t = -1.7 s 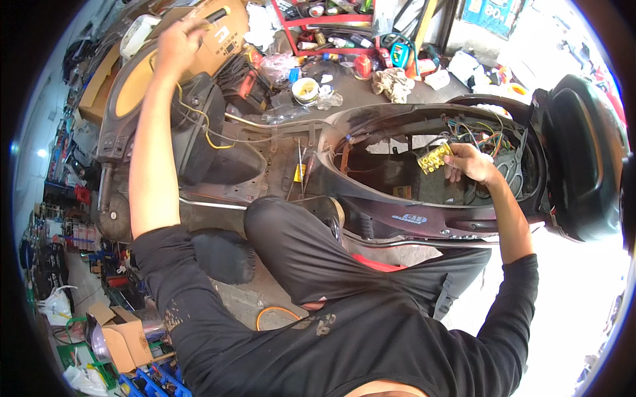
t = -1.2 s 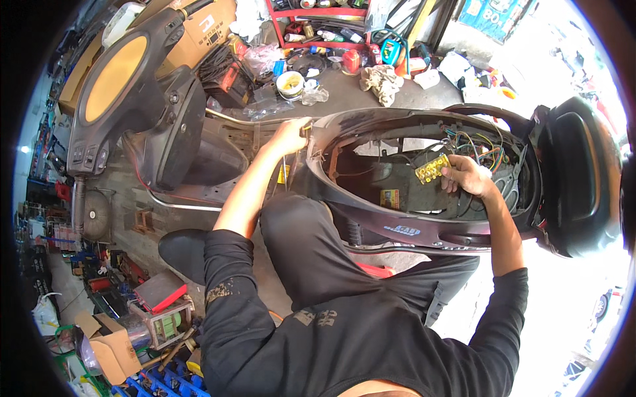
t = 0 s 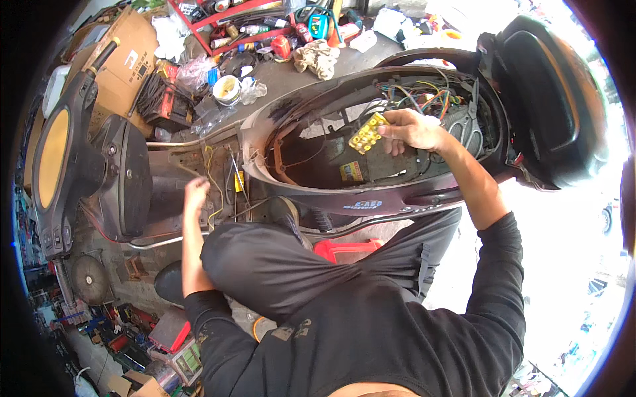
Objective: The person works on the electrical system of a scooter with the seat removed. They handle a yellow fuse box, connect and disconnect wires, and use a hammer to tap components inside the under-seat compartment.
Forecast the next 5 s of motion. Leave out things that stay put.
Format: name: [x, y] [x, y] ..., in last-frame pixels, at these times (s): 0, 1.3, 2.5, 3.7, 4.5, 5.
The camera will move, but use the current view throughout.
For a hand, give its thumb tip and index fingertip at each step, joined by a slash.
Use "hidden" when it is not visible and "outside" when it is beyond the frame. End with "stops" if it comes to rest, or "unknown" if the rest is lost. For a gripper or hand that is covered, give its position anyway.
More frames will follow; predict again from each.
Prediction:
yellow terminal block (fuse box): [369, 133] [224, 179] [229, 179] [239, 215] [223, 207] [213, 209]
silver T-handle socket wrench: [237, 172] [237, 172] hidden [231, 176] [209, 181] [201, 184]
screwdriver with reddish-brown handle: hidden hidden hidden [246, 172] [216, 178] [211, 183]
left hand: [208, 183]/[206, 177] [229, 182]/[230, 178] [223, 161]/[222, 158] [243, 212]/[238, 211] [226, 208]/[219, 205] [213, 209]/[207, 208]
right hand: [379, 128]/[387, 139] [385, 148]/[370, 131] [469, 105]/[445, 96] [256, 181]/[256, 175] [250, 187]/[249, 185] [256, 194]/[255, 193]

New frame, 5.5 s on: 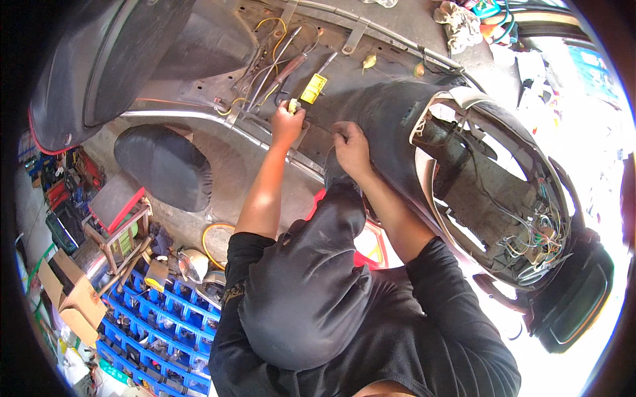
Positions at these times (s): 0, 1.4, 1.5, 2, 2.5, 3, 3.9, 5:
yellow terminal block (fuse box): [293, 106] [306, 100] [304, 105] [315, 116] [320, 118] [321, 114] [332, 117] [328, 123]
left hand: [304, 108]/[295, 104] [324, 105]/[321, 96] [320, 107]/[318, 98] [323, 126]/[327, 107] [329, 133]/[336, 113] [332, 128]/[337, 106] [344, 126]/[338, 106] [334, 135]/[332, 109]
right hand: [338, 132]/[337, 125] [333, 116]/[333, 110] [327, 112]/[325, 106] [331, 112]/[330, 108] [327, 114]/[325, 108] [328, 110]/[329, 104] [337, 108]/[337, 102] [337, 107]/[327, 107]

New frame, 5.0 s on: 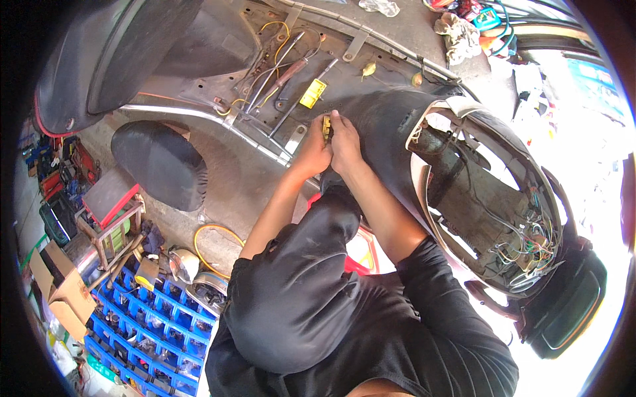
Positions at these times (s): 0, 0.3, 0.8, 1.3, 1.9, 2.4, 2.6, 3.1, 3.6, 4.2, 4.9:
yellow terminal block (fuse box): [326, 128] [326, 128] [328, 127] [321, 129] [282, 128] [292, 126] [296, 127] [298, 139] [297, 143] [301, 143] [299, 129]
left hand: [331, 140]/[331, 115] [331, 141]/[328, 116] [331, 140]/[328, 115] [324, 141]/[322, 116] [265, 118]/[285, 109] [268, 115]/[294, 107] [278, 111]/[301, 105] [282, 124]/[304, 123] [283, 129]/[304, 128] [288, 128]/[308, 131] [289, 120]/[307, 122]
right hand: [336, 112]/[326, 112] [334, 112]/[323, 115] [334, 115]/[323, 115] [324, 115]/[316, 118] [336, 107]/[332, 99] [302, 108]/[303, 104] [299, 117]/[301, 114] [301, 135]/[304, 131] [303, 140]/[306, 133] [308, 139]/[314, 130] [309, 127]/[318, 119]

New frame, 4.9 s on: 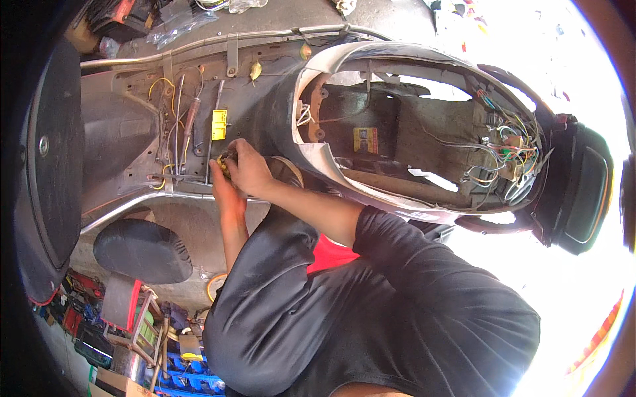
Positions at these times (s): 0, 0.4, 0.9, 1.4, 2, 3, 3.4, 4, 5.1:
yellow terminal block (fuse box): [224, 165] [228, 154] [231, 160] [220, 149] [215, 149] [218, 143] [192, 168] [192, 167] [206, 153]
left hand: [209, 163]/[229, 154] [211, 154]/[232, 144] [209, 153]/[230, 139] [196, 148]/[219, 128] [197, 153]/[217, 130] [198, 146]/[220, 124] [170, 175]/[182, 150] [168, 173]/[181, 149] [183, 159]/[201, 132]
right hand: [228, 160]/[232, 147] [229, 151]/[232, 138] [230, 154]/[231, 146] [222, 148]/[226, 131] [221, 148]/[225, 131] [221, 139]/[229, 121] [246, 121]/[247, 110] [241, 130]/[240, 130] [212, 153]/[214, 146]

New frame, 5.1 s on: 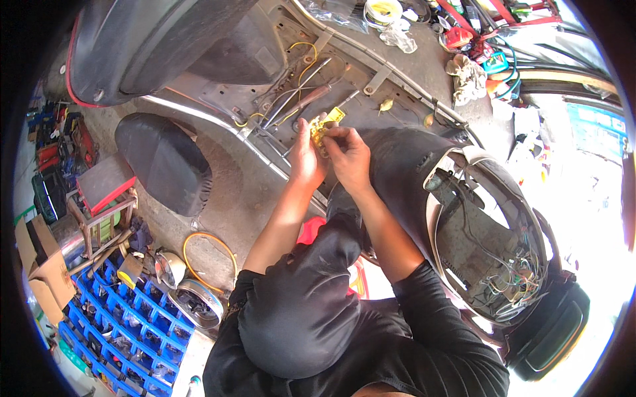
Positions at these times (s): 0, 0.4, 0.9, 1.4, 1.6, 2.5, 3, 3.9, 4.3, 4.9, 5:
yellow terminal block (fuse box): [318, 135] [319, 138] [322, 137] [321, 146] [326, 150] [318, 137] [320, 135] [314, 138] [305, 139] [299, 141] [299, 141]
left hand: [297, 122]/[326, 116] [299, 123]/[328, 118] [304, 126]/[335, 125] [303, 127]/[334, 125] [305, 129]/[336, 128] [299, 127]/[328, 124] [302, 127]/[331, 122] [296, 128]/[325, 123] [280, 123]/[306, 119] [275, 125]/[300, 122] [275, 126]/[300, 122]
right hand: [325, 139]/[330, 135] [325, 141]/[333, 137] [321, 139]/[338, 135] [324, 142]/[334, 140] [327, 140]/[336, 140] [325, 143]/[331, 141] [328, 140]/[337, 133] [323, 143]/[330, 137] [347, 135]/[350, 129] [355, 134]/[353, 133] [355, 133]/[353, 133]

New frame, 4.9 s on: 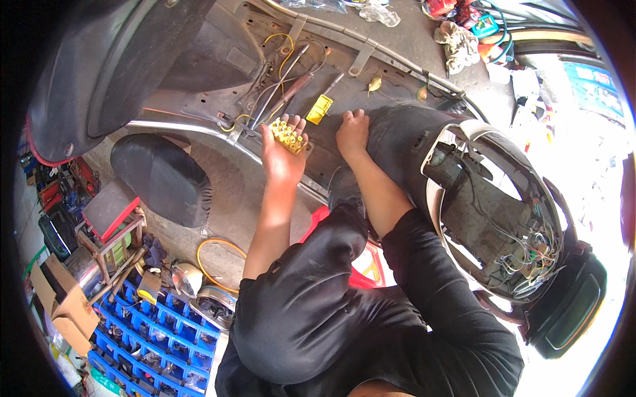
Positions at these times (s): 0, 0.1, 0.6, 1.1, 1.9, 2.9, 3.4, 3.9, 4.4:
yellow terminal block (fuse box): [288, 137] [287, 137] [298, 137] [313, 134] [314, 152] [320, 151] [325, 147] [321, 145] [319, 145]
left hand: [260, 125]/[285, 117] [260, 126]/[285, 118] [270, 125]/[297, 117] [287, 120]/[317, 112] [292, 138]/[320, 134] [297, 134]/[327, 133] [303, 132]/[334, 130] [298, 130]/[331, 127] [295, 130]/[327, 127]
right hand: [347, 119]/[345, 118] [347, 118]/[345, 118] [327, 132]/[329, 121] [325, 140]/[333, 125] [326, 157]/[331, 147] [329, 157]/[337, 149] stops

